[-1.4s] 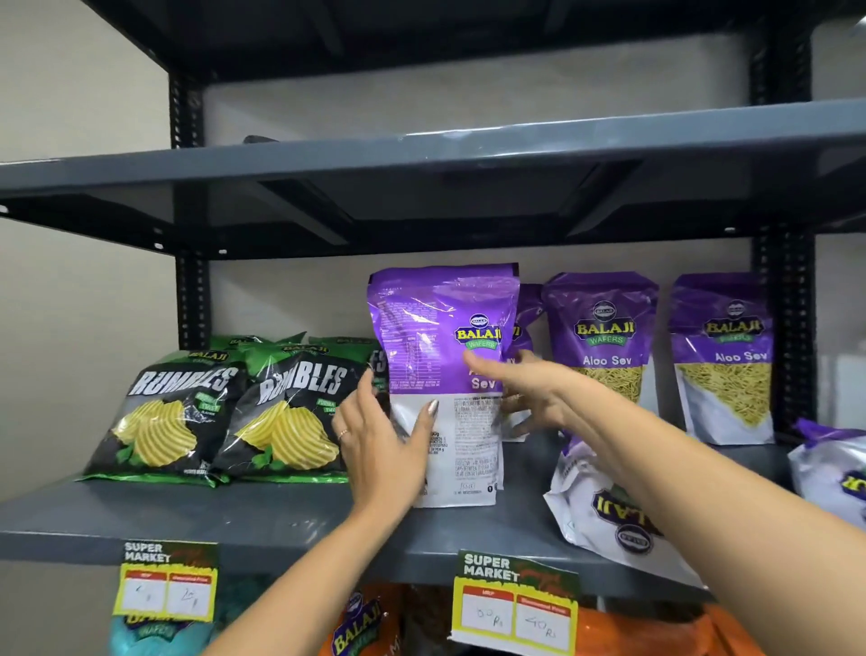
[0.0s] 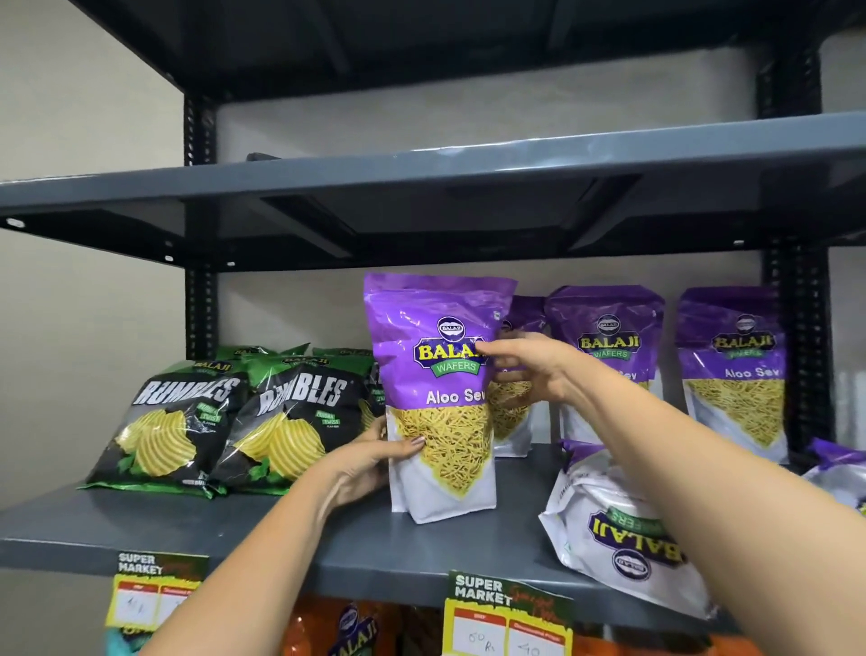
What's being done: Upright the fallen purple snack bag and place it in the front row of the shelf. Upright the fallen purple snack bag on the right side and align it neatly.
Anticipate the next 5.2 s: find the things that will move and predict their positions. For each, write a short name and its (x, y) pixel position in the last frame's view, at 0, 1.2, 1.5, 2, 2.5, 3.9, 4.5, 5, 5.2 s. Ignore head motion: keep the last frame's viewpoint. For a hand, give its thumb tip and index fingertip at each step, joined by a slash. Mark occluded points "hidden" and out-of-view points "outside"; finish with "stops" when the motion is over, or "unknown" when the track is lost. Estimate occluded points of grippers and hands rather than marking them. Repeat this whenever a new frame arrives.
purple Balaji Aloo Sev bag: (440, 396) (419, 411) stops
purple Balaji Aloo Sev bag: (625, 527) (625, 527) (625, 527) (632, 505) (592, 397) (595, 400) (599, 396) (609, 403) (616, 407)
left hand: (421, 457)/(413, 417) (343, 448)/(327, 400) (597, 468)/(594, 469) (630, 459)/(590, 421) (607, 457)/(556, 353) (580, 391)/(564, 394) (603, 404)/(542, 388) (619, 472)/(580, 423) (625, 479)/(585, 429)
right hand: (471, 353)/(481, 352) (564, 334)/(572, 350) (665, 438)/(717, 473) (662, 448)/(691, 419) (627, 416)/(666, 346) (629, 415)/(624, 399) (636, 466)/(613, 417) (640, 485)/(632, 426) (653, 494)/(644, 433)

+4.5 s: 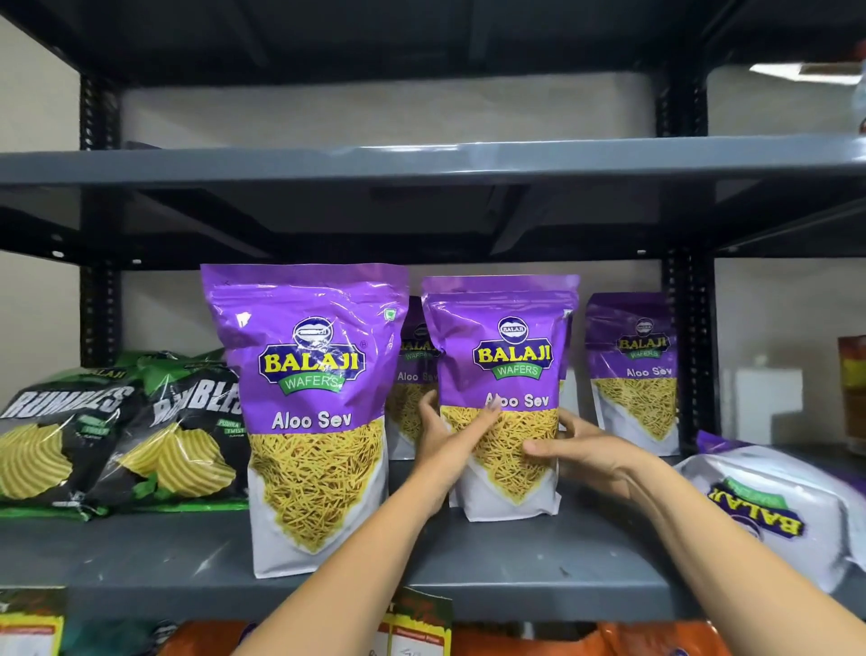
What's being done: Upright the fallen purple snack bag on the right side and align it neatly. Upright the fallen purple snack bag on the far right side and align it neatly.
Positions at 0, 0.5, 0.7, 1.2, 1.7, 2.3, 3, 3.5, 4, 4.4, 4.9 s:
purple Balaji Aloo Sev bag: (503, 398) (510, 404) (513, 409) (523, 406) (511, 409) stops
purple Balaji Aloo Sev bag: (769, 506) (769, 506) (769, 506) (769, 506) (769, 506) (770, 509) (703, 398) (694, 396) (692, 396) (711, 399) (704, 397)
left hand: (499, 405)/(449, 390) (511, 471)/(482, 424) (511, 478)/(482, 430) (554, 476)/(479, 421) (502, 466)/(454, 405) (682, 421)/(655, 426) (687, 470)/(574, 383) (687, 488)/(615, 382) (757, 502)/(709, 457) (758, 431)/(678, 437) (651, 404)/(655, 419)
right hand: (523, 464)/(516, 418) (524, 483)/(528, 426) (530, 491)/(535, 432) (702, 413)/(714, 397) (756, 457)/(756, 444) (808, 454)/outside (738, 454)/(777, 380) (735, 460)/(754, 393) (753, 417)/(726, 413) (734, 429)/(716, 405) (718, 441)/(697, 420)

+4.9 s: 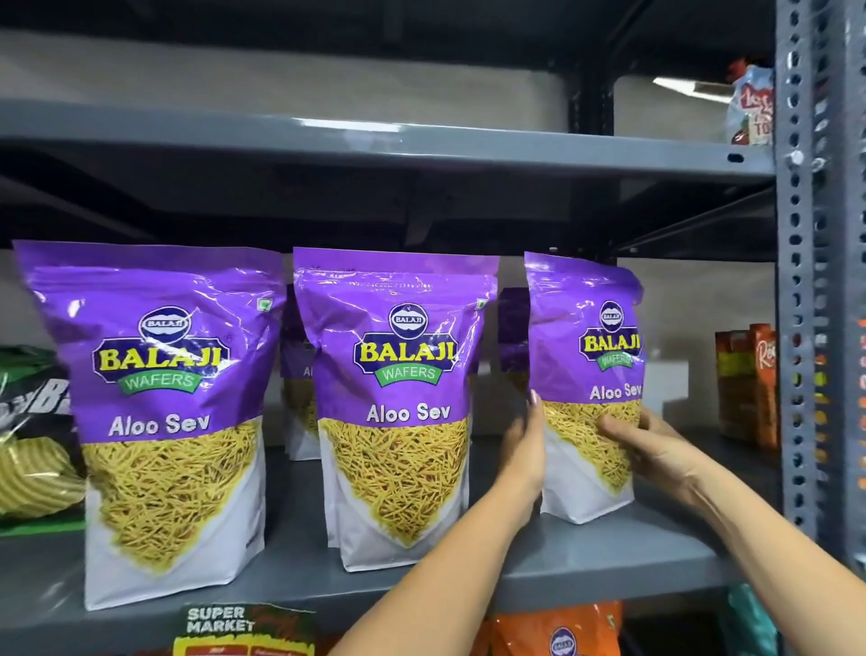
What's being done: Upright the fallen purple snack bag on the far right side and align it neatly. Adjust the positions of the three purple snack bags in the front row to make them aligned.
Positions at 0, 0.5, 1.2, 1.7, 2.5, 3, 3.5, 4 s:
purple Balaji Aloo Sev bag: (162, 421) (162, 421) (162, 421) (162, 421) (162, 421) (162, 421) (178, 418) (184, 418)
purple Balaji Aloo Sev bag: (586, 388) (587, 385) (601, 392) (605, 399) stops
left hand: (540, 396)/(548, 410) (557, 388)/(501, 393) (610, 461)/(569, 416) (632, 524)/(526, 423) (419, 467)/(367, 423) (194, 505)/(42, 427) (164, 445)/(89, 381) (159, 445)/(76, 387)
right hand: (598, 430)/(586, 410) (607, 420)/(641, 383) (622, 463)/(618, 420) (685, 414)/(731, 376) (417, 491)/(466, 397) (343, 525)/(372, 428) (180, 482)/(230, 427) (171, 491)/(267, 421)

